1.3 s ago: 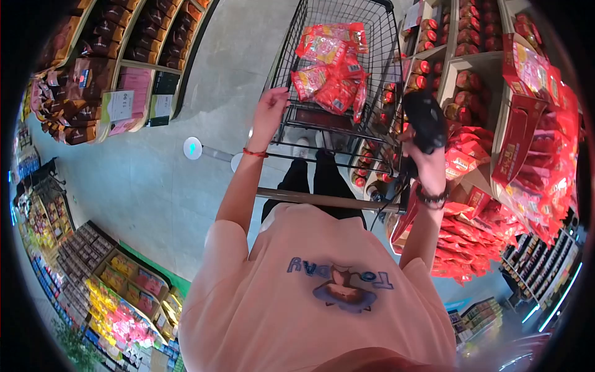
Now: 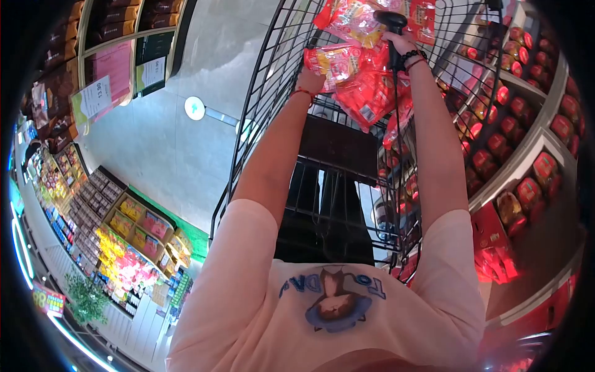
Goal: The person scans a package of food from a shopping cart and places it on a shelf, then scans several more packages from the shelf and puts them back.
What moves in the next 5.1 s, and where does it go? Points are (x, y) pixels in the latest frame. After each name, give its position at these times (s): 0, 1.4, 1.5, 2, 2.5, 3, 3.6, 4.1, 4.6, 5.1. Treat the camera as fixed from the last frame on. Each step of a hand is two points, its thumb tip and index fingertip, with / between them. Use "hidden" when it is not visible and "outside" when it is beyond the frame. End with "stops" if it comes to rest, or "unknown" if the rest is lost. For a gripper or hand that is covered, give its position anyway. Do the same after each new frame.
black handheld barcode scanner: (391, 28) (377, 47) (384, 47) (470, 53) (408, 342) outside outside (394, 353) (384, 356) (372, 361)
red pickled vegetable bag: (333, 63) (340, 65) (346, 61) (394, 130) outside outside outside outside outside (388, 365)
red pickled vegetable bag: (351, 20) (358, 60) (363, 56) (402, 122) outside hidden outside outside outside outside
left hand: (324, 77)/(309, 73) (318, 63)/(310, 74) (325, 63)/(314, 72) (354, 173)/(345, 163) outside outside outside outside outside outside
right hand: (380, 33)/(384, 38) (378, 61)/(383, 53) (380, 62)/(387, 55) (442, 84)/(444, 63) (360, 353)/(354, 308) outside outside (380, 358)/(394, 344) (380, 359)/(388, 351) (396, 361)/(398, 357)

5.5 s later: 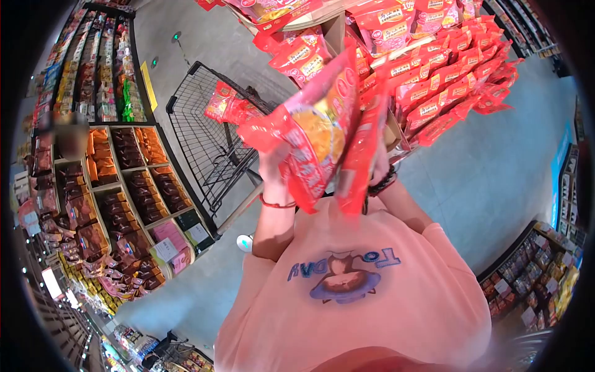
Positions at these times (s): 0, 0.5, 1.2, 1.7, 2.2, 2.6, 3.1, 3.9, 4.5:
black handheld barcode scanner: (401, 161) (439, 153) (401, 110) (409, 110) (416, 128) (411, 142) (407, 141) stops
red pickled vegetable bag: (364, 144) (418, 153) (368, 136) (378, 138) (377, 150) (378, 155) (381, 135) stops
red pickled vegetable bag: (311, 130) (333, 155) (333, 127) (349, 129) (349, 129) (349, 129) (349, 129) (372, 127) (377, 125)
left hand: (283, 147)/(283, 114) (349, 180)/(352, 143) (359, 147)/(353, 139) (367, 151)/(362, 146) (357, 158)/(354, 155) (360, 164)/(360, 160) (372, 150)/(366, 138) (362, 150)/(354, 142) (365, 148)/(356, 146)
right hand: (374, 128)/(355, 126) (434, 140)/(425, 132) (384, 133)/(392, 129) (397, 131)/(401, 128) (401, 144)/(406, 138) (396, 158)/(398, 152) (393, 150)/(395, 147) (388, 154)/(391, 146) (389, 153)/(391, 147)

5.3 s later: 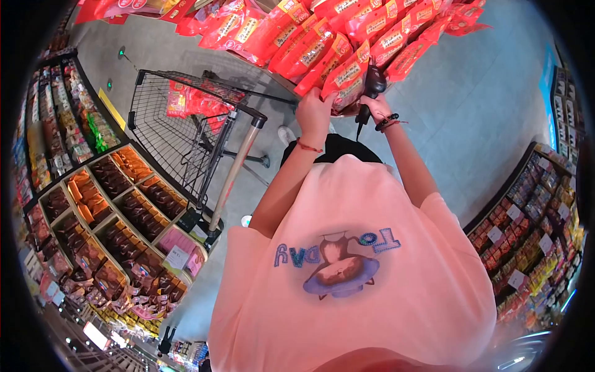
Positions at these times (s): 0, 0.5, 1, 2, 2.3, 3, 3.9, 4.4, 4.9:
black handheld barcode scanner: (374, 84) (373, 84) (373, 92) (361, 95) (361, 93) (396, 106) (185, 142) (149, 110) (167, 97)
left hand: (335, 93)/(322, 97) (327, 114)/(301, 100) (277, 92)/(261, 77) (273, 64)/(269, 58) (275, 91)/(257, 81) (311, 109)/(293, 92) (160, 145)/(159, 142) (193, 126)/(198, 129) (193, 126)/(192, 129)
right hand: (360, 99)/(360, 95) (361, 96)/(361, 94) (358, 99)/(359, 93) (349, 91)/(343, 82) (349, 90)/(343, 82) (380, 120)/(381, 105) (195, 166)/(188, 157) (158, 127)/(155, 118) (169, 106)/(178, 98)

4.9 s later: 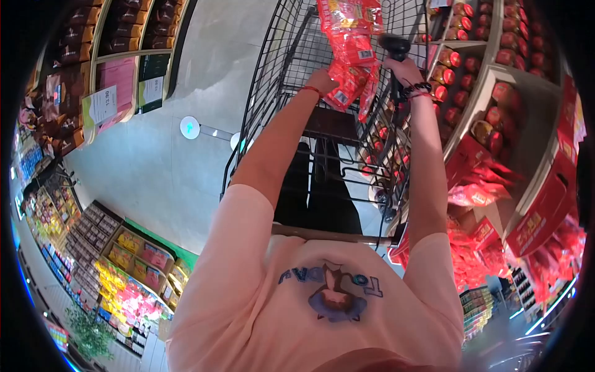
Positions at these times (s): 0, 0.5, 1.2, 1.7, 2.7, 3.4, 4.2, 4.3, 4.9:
black handheld barcode scanner: (395, 51) (362, 69) (361, 67) (365, 61) (379, 49) (445, 359) (421, 339) (419, 336) (421, 305)
red pickled vegetable bag: (345, 86) (330, 86) (343, 84) (330, 76) (321, 70) (353, 314) (412, 311) (408, 313) (403, 320)
red pickled vegetable bag: (369, 91) (369, 91) (352, 95) (334, 84) (347, 63) (350, 365) (408, 331) (415, 318) (419, 300)
left hand: (339, 85)/(328, 76) (351, 89)/(340, 76) (342, 86)/(333, 67) (334, 73)/(330, 69) (347, 59)/(341, 54) (320, 351)/(325, 338) (390, 320)/(396, 313) (399, 317)/(404, 309) (397, 318)/(399, 304)
right hand: (383, 61)/(389, 67) (353, 78)/(363, 78) (352, 72)/(361, 77) (361, 63)/(355, 61) (366, 58)/(365, 61) (387, 367)/(414, 357) (408, 339)/(426, 332) (411, 331)/(421, 326) (415, 305)/(423, 302)

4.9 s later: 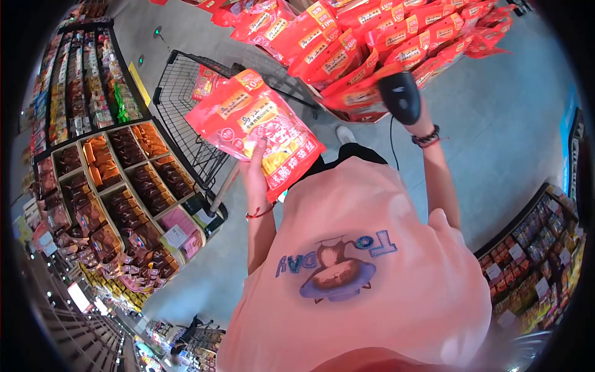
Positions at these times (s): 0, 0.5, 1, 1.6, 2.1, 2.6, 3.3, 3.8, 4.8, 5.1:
black handheld barcode scanner: (401, 97) (405, 84) (399, 93) (397, 95) (402, 100) (386, 116) (399, 116) (388, 115) (393, 115) (394, 118)
red pickled vegetable bag: (258, 133) (243, 76) (265, 13) (289, 25) (280, 21) stops
red pickled vegetable bag: (361, 97) (366, 100) (361, 102) (361, 101) (365, 101) (364, 107) (362, 105) (372, 110) stops
left hand: (262, 140)/(257, 131) (256, 101)/(249, 91) (263, 31)/(262, 25) (283, 42)/(284, 41) (297, 93)/(293, 87) (345, 119)/(346, 102) (345, 110)/(346, 99) (356, 124)/(357, 108) (353, 120)/(354, 105) (352, 121)/(352, 104)
right hand: (390, 107)/(393, 90) (387, 96)/(390, 81) (383, 104)/(388, 92) (377, 104)/(382, 98) (381, 107)/(387, 101) (373, 119)/(374, 109) (385, 119)/(386, 115) (376, 115)/(373, 106) (383, 115)/(378, 105) (384, 119)/(380, 108)

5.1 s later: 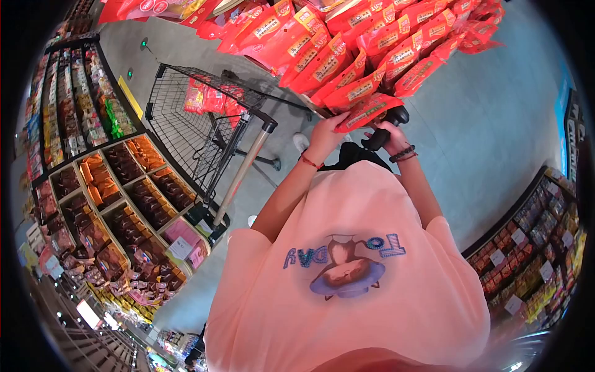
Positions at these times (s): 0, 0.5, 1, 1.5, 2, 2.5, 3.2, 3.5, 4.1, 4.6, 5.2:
black handheld barcode scanner: (390, 122) (377, 135) (425, 141) (237, 117) (162, 163) (184, 95) (234, 59) (246, 57) (268, 54) (264, 55) (266, 59)
red pickled vegetable bag: (265, 27) (265, 27) (265, 27) (265, 27) (265, 27) (265, 27) (256, 33) (265, 33) (262, 25) (273, 28) (280, 26)
left hand: (348, 129)/(348, 111) (345, 132)/(349, 115) (323, 138)/(321, 124) (207, 172)/(205, 164) (169, 202)/(170, 196) (165, 160)/(165, 152) (227, 46)/(215, 49) (238, 47)/(238, 49) (219, 39)/(222, 42) (227, 40)/(220, 31) (232, 43)/(233, 47)
right hand: (380, 124)/(376, 113) (379, 119)/(373, 111) (404, 150)/(406, 133) (241, 144)/(231, 125) (174, 183)/(163, 172) (192, 113)/(185, 104) (232, 79)/(231, 70) (244, 71)/(244, 62) (257, 69)/(258, 59) (247, 64)/(259, 48) (256, 73)/(257, 62)

